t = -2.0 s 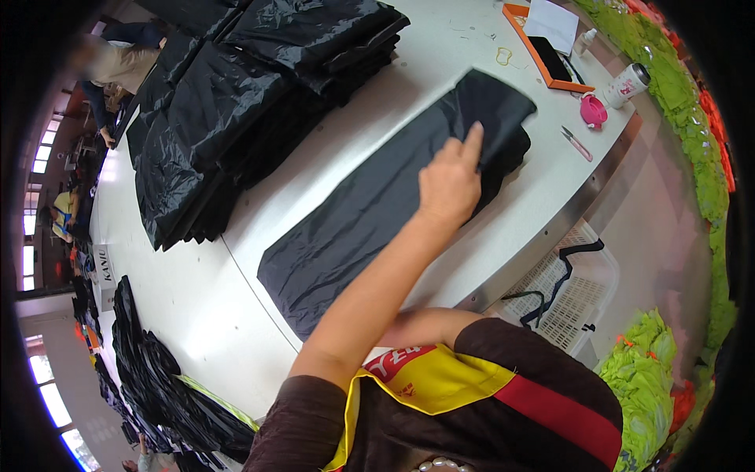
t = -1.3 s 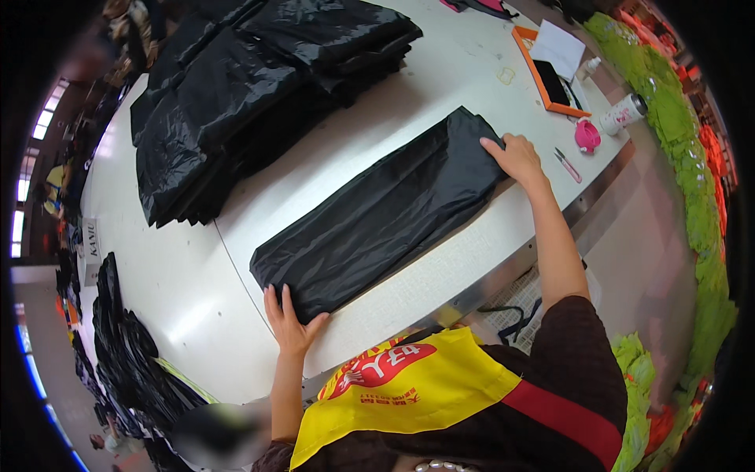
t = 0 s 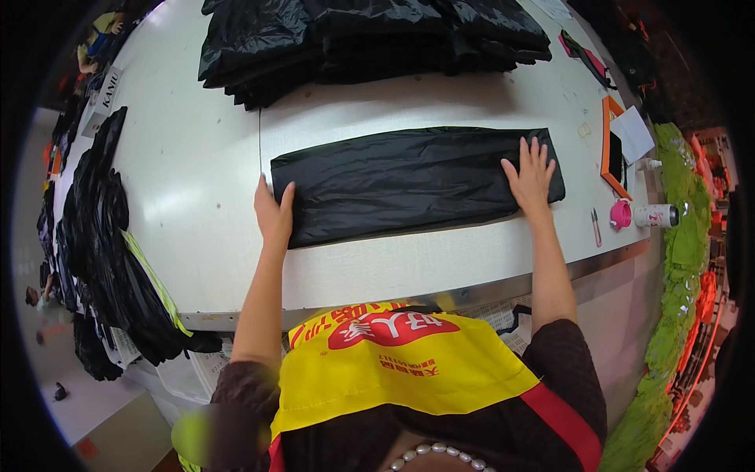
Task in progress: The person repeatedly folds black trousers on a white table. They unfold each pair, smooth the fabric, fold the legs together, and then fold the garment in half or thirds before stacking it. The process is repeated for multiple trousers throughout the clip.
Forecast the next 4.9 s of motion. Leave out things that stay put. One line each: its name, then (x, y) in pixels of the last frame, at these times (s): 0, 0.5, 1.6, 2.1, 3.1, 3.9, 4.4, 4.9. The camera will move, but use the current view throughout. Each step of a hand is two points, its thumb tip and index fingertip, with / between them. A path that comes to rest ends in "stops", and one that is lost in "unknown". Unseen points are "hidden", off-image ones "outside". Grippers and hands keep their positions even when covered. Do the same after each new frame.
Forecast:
black trousers: (413, 183) (408, 189) (461, 165) (455, 172) outside hidden hidden hidden
black trousers: hidden hidden hidden hidden hidden hidden (118, 283) (223, 271)
left hand: (292, 185)/(263, 176) (301, 165)/(319, 150) (449, 191)/(437, 156) (454, 224)/(439, 184) (320, 253)/(306, 237) (193, 245)/(182, 241) (107, 275)/(110, 280) (309, 377)/(311, 372)
right hand: (506, 160)/(525, 138) (393, 172)/(385, 159) (440, 172)/(414, 162) (481, 179)/(482, 174) outside (343, 256)/(338, 235) (341, 258)/(335, 238) (240, 223)/(246, 201)

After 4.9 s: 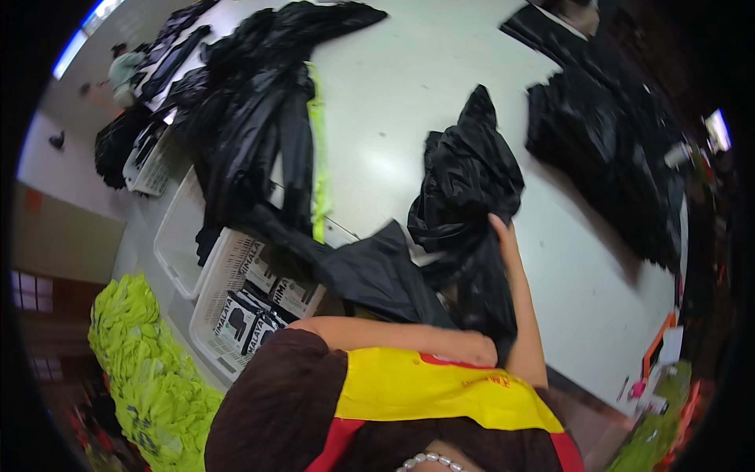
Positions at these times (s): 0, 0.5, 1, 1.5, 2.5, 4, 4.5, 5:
black trousers: (454, 236) (475, 245) (477, 313) (448, 372) (371, 421) (296, 455) (369, 382) (453, 358)
left hand: (488, 373)/(479, 370) (494, 246)/(462, 193) (411, 327)/(433, 310) (394, 457)/(410, 442) (267, 391)/(262, 386) (210, 453)/(215, 441) (340, 386)/(358, 374) (378, 332)/(381, 325)
right hand: (492, 218)/(492, 205) (465, 315)/(457, 299) (498, 324)/(529, 283) (441, 383)/(449, 380) (487, 408)/(505, 413) (371, 466)/(360, 421) (436, 410)/(426, 362) (602, 419)/(641, 346)

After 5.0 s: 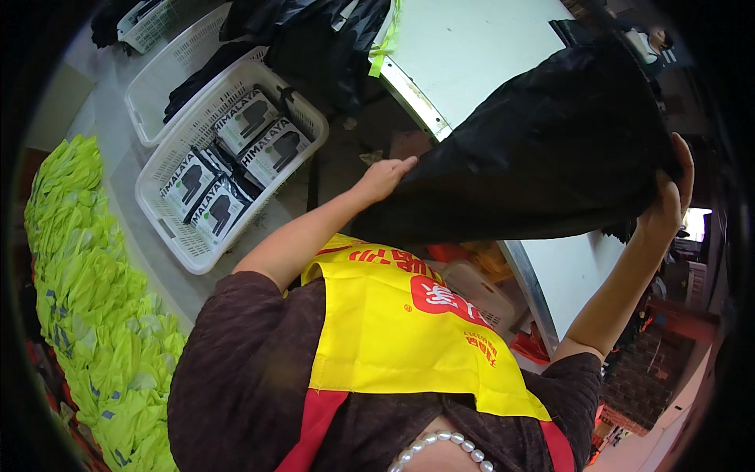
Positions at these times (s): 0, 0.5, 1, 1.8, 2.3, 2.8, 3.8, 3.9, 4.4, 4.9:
black trousers: (531, 165) (567, 212) (513, 207) (556, 174) (441, 61) (500, 126) (536, 179) (525, 168) (537, 141) (530, 137)
left hand: (412, 167)/(404, 171) (460, 215)/(453, 226) (420, 122)/(429, 128) (355, 210)/(397, 144) outside (720, 240)/(730, 236) (498, 171)/(502, 163) (471, 100)/(472, 94) (470, 19)/(456, 10) (443, 15)/(435, 16)
right hand: (664, 175)/(668, 133) (691, 241)/(702, 200) (665, 258)/(679, 224) (721, 222)/(723, 211) unknown

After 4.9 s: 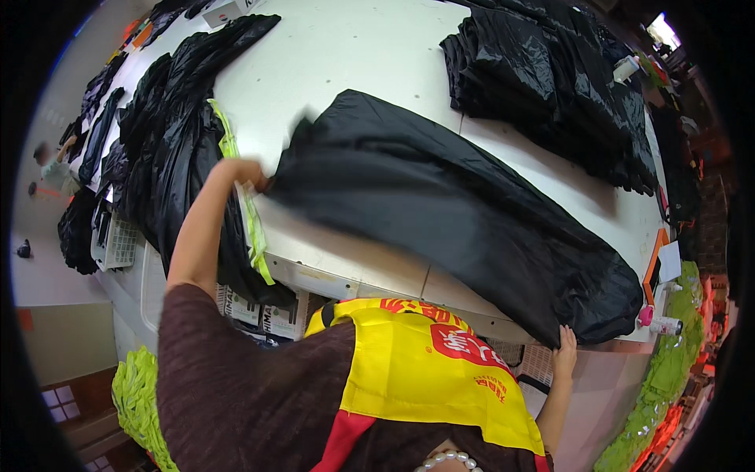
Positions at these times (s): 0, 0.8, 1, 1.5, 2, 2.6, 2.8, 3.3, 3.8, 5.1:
black trousers: (460, 212) (461, 209) (461, 210) (468, 207) (460, 185) (454, 212) (448, 206) (432, 186) (434, 214) (457, 248)
left hand: (272, 168)/(270, 172) (306, 114)/(302, 126) (297, 141)/(299, 134) (317, 92)/(314, 63) (307, 105)/(313, 76) (286, 112)/(286, 110) (362, 86)/(343, 89) (289, 49)/(298, 58) (297, 146)/(291, 147) (255, 251)/(247, 237)
right hand: (562, 349)/(564, 328) (560, 346)/(569, 324) (562, 349)/(570, 325) (565, 349)/(573, 325) (567, 339)/(574, 316) (571, 340)/(580, 315) (574, 340)/(581, 314) (575, 279)/(592, 271) (577, 273)/(593, 267) (570, 333)/(577, 327)

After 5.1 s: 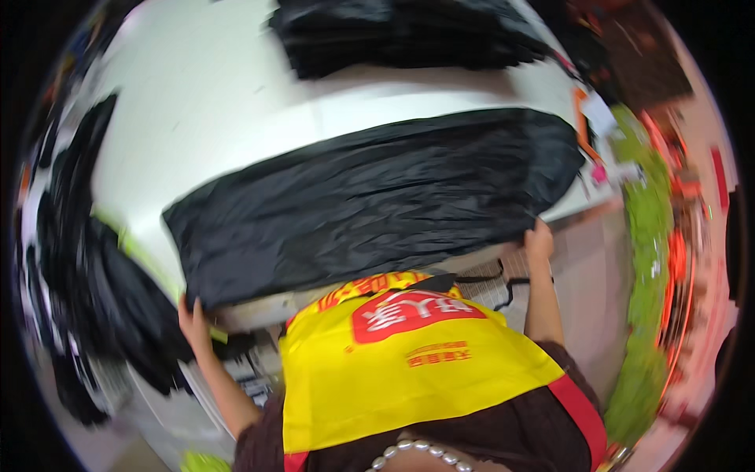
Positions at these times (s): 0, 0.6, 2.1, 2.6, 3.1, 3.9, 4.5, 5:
black trousers: (377, 201) (414, 187) (387, 171) (393, 171) (435, 173) (403, 173) (389, 188) (395, 177)
left hand: (199, 295)/(187, 285) (202, 287)/(190, 291) (147, 257)/(158, 254) (279, 234)/(283, 231) (318, 240)/(323, 240) (258, 276)/(234, 260) (176, 274)/(176, 268) (177, 238)/(159, 232)
right hand: (537, 234)/(541, 225) (535, 225)/(540, 219) (484, 230)/(489, 205) (566, 160)/(561, 174) (559, 162)/(569, 160) (546, 196)/(556, 174) (567, 178)/(562, 176) (546, 143)/(557, 149)

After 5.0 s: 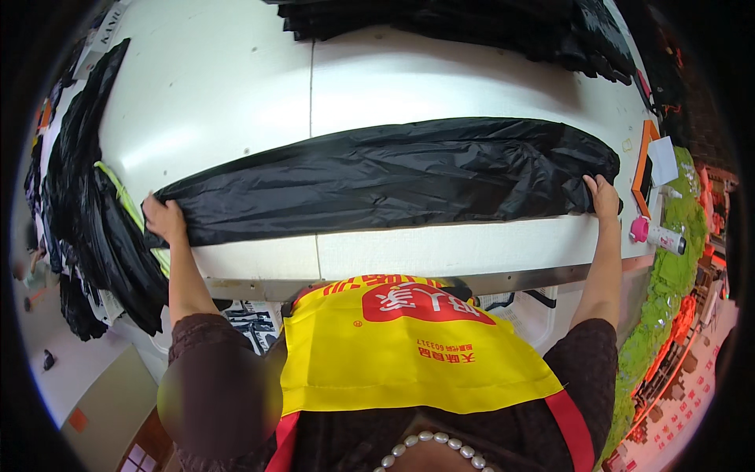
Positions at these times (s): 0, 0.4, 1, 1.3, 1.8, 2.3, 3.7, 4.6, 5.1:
black trousers: (389, 179) (388, 179) (339, 184) (343, 184) (404, 153) (434, 158) (468, 159) (503, 155) (490, 152)
left hand: (167, 200)/(150, 193) (159, 206)/(144, 204) (158, 201)/(138, 205) (178, 242)/(173, 254) (149, 212)/(155, 211) unknown
right hand: (587, 176)/(597, 186) (587, 162)/(603, 166) (568, 147)/(583, 136) (460, 172)/(460, 141) (333, 196)/(336, 153) (312, 241)/(301, 178) (571, 149)/(582, 147) (434, 151)/(415, 141) (471, 153)/(450, 138)

